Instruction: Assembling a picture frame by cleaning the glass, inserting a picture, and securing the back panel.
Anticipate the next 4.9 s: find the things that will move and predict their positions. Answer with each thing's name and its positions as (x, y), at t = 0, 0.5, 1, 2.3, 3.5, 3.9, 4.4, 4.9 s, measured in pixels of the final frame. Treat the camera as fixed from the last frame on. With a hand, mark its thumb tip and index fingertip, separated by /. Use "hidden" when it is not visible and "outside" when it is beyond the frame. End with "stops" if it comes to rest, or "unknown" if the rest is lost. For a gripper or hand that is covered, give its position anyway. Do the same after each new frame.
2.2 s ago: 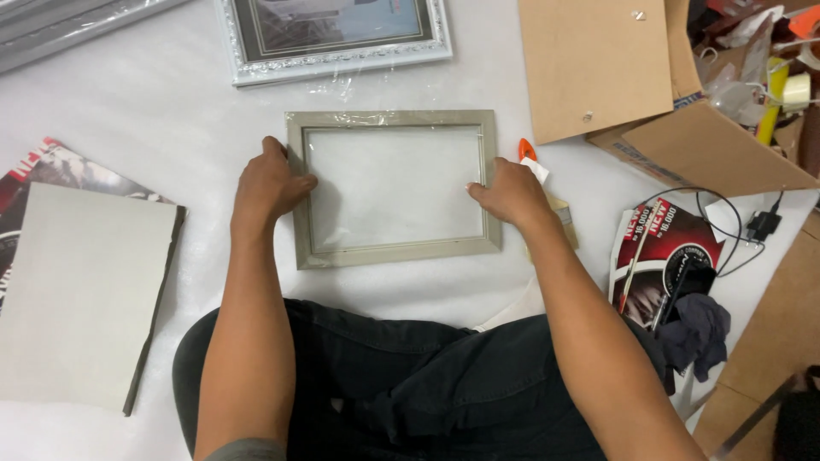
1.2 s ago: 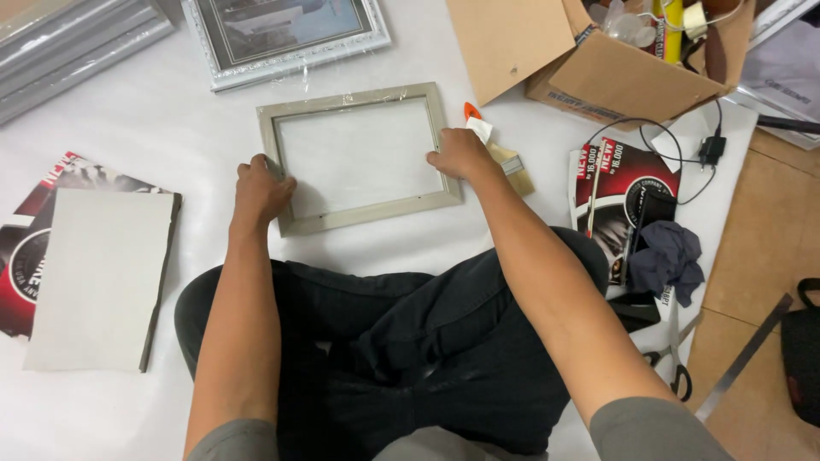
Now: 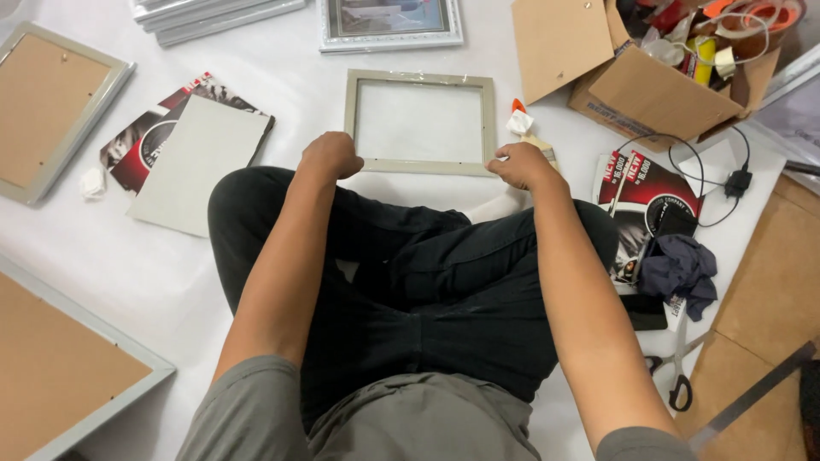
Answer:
gray-beige picture frame: (420, 122) (421, 111) (421, 111) (412, 120) (424, 109) (424, 101) stops
Lucky Strike print with city picture on reverse: (656, 214) (656, 214) (656, 214) (656, 214) (652, 195) (645, 205) (646, 194) (647, 179)
left hand: (357, 163)/(345, 158) (355, 142)/(348, 138) (368, 122)/(359, 110) (354, 128)/(329, 113) (362, 129)/(340, 117) (370, 121)/(349, 105) (376, 124)/(355, 109) (371, 125)/(353, 111)
right hand: (490, 168)/(498, 159) (461, 140)/(465, 125) (468, 112)/(469, 102) (469, 144)/(485, 136) (605, 224)/(621, 241) (623, 242)/(627, 249) (638, 228)/(647, 240) (673, 200)/(675, 215)

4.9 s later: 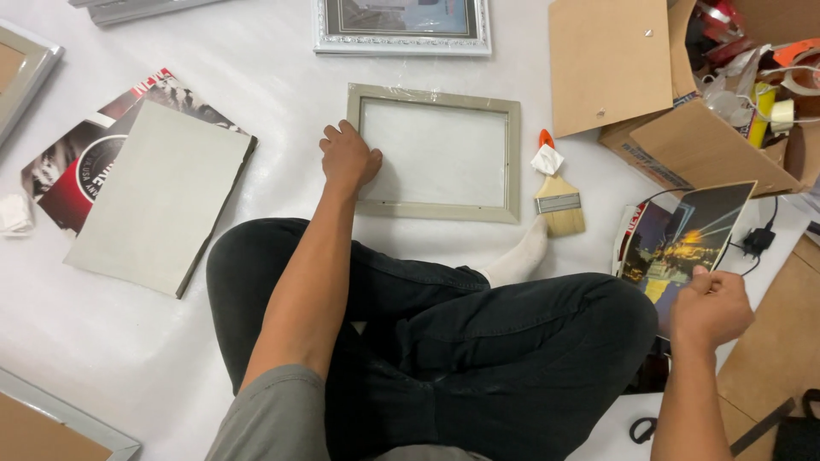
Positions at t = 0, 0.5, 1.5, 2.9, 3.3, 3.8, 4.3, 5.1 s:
Lucky Strike print with city picture on reverse: (685, 250) (674, 129) (458, 86) (425, 153) (423, 159) stops
clear plastic film: (425, 79) (425, 79) (425, 79) (425, 79) (425, 79) (425, 79) (436, 63) (452, 105)
left hand: (369, 154)/(348, 135) (399, 129)/(365, 104) (380, 108)/(385, 100) (367, 172)/(334, 153) (362, 173)/(331, 163) (359, 168)/(329, 156) (381, 30)/(383, 23) (390, 137)/(385, 136)
right hand: (707, 268)/(708, 286) (664, 170)/(669, 158) (562, 118)/(540, 112) (477, 184)/(512, 166) (480, 181)/(512, 170) (480, 177)/(511, 169) (473, 177)/(506, 168) (478, 174)/(519, 134)

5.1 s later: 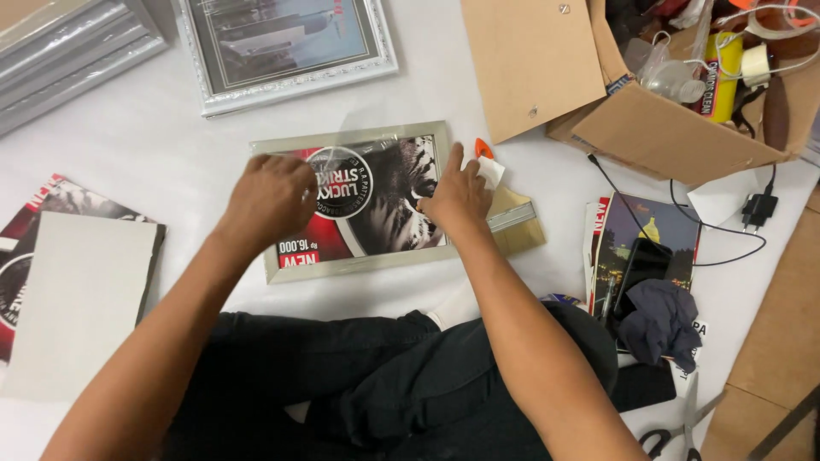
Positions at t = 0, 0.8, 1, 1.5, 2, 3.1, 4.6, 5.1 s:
clear plastic film: (356, 147) (365, 190) (366, 204) (364, 196) (367, 194) (362, 211) (355, 196) (353, 197)
left hand: (311, 187)/(306, 187) (330, 229)/(330, 218) (345, 223)/(331, 192) (353, 207)/(330, 166) (350, 206)/(340, 162) (353, 252)/(352, 224) (339, 189)/(306, 155) (340, 210)/(319, 176)
right hand: (422, 203)/(460, 148) (430, 218)/(424, 212) (399, 234)/(397, 208) (400, 220)/(406, 183) (409, 213)/(410, 202) (418, 223)/(420, 181) (413, 204)/(422, 192) (443, 173)/(449, 161)

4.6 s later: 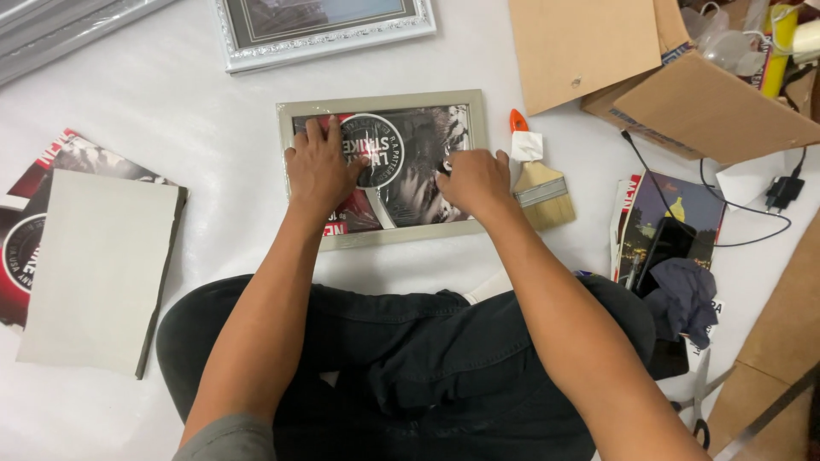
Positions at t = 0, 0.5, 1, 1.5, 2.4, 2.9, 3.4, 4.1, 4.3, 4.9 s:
brown backing board with metal hangers: (584, 47) (584, 47) (584, 47) (590, 24) (426, 46) (393, 114) (388, 131) (380, 170) (380, 176) (385, 178)
left hand: (365, 160)/(331, 122) (364, 182)/(342, 145) (410, 229)/(416, 199) (424, 245)/(416, 208) (299, 90)/(223, 40) (294, 136)/(292, 136) (294, 154)/(299, 149) (292, 202)/(292, 196) (292, 198)/(292, 185) (302, 202)/(293, 170)
right hand: (444, 178)/(452, 166) (475, 146)/(481, 133) (507, 147)/(538, 115) (613, 69)/(624, 73) (567, 63)/(563, 82) (500, 103)/(514, 84) (484, 123)/(497, 97) (463, 152)/(473, 133) (459, 153)/(474, 134) (458, 170)/(476, 140)

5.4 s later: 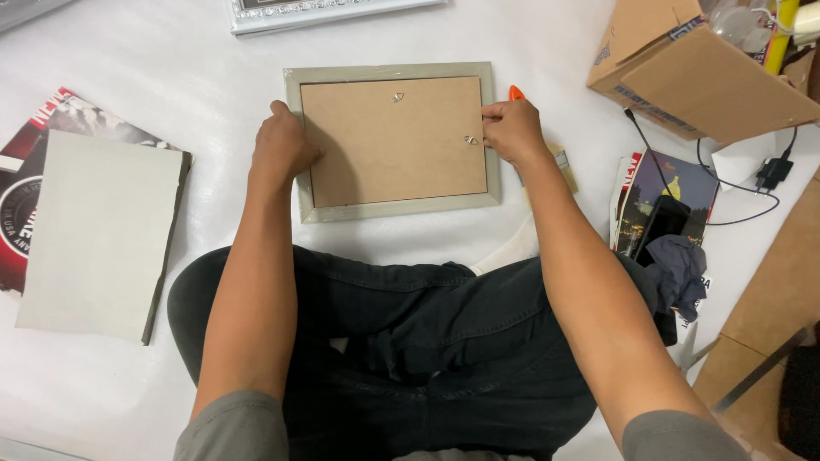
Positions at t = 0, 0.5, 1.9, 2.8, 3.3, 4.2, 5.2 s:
left hand: (315, 154)/(290, 125) (343, 147)/(318, 119) (488, 179)/(432, 123) (476, 175)/(426, 122) (341, 196)/(291, 128) (318, 171)/(307, 142) (335, 157)/(312, 140)
right hand: (489, 130)/(482, 112) (489, 137)/(475, 126) (460, 133)/(487, 124) (477, 143)/(492, 140) (474, 189)/(502, 132) (471, 181)/(481, 123) (512, 136)/(507, 126)

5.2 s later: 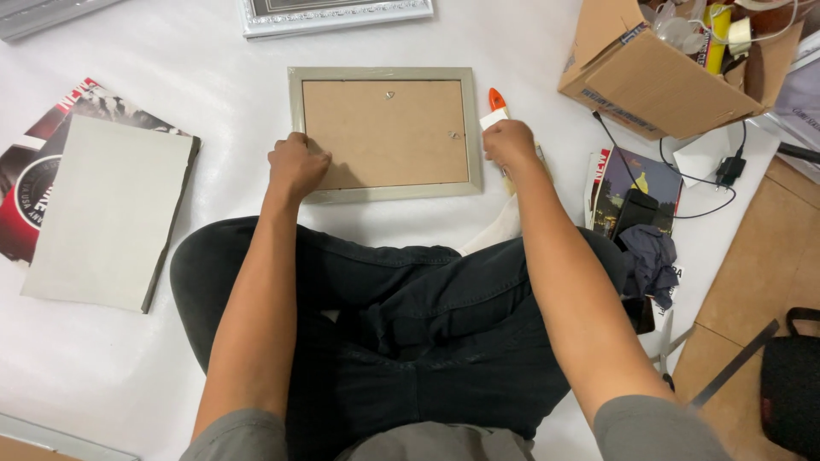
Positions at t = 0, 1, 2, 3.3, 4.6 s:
paintbrush with orange-tipped handle: (519, 151) (401, 131) (482, 127) (421, 151) (457, 73)
left hand: (327, 157)/(305, 142) (308, 154)/(290, 145) (309, 161)/(291, 149) (304, 160)/(301, 153) (321, 160)/(308, 159)
right hand: (487, 145)/(482, 136) (398, 136)/(395, 122) (482, 133)/(484, 135) (427, 149)/(432, 138) (465, 66)/(470, 67)

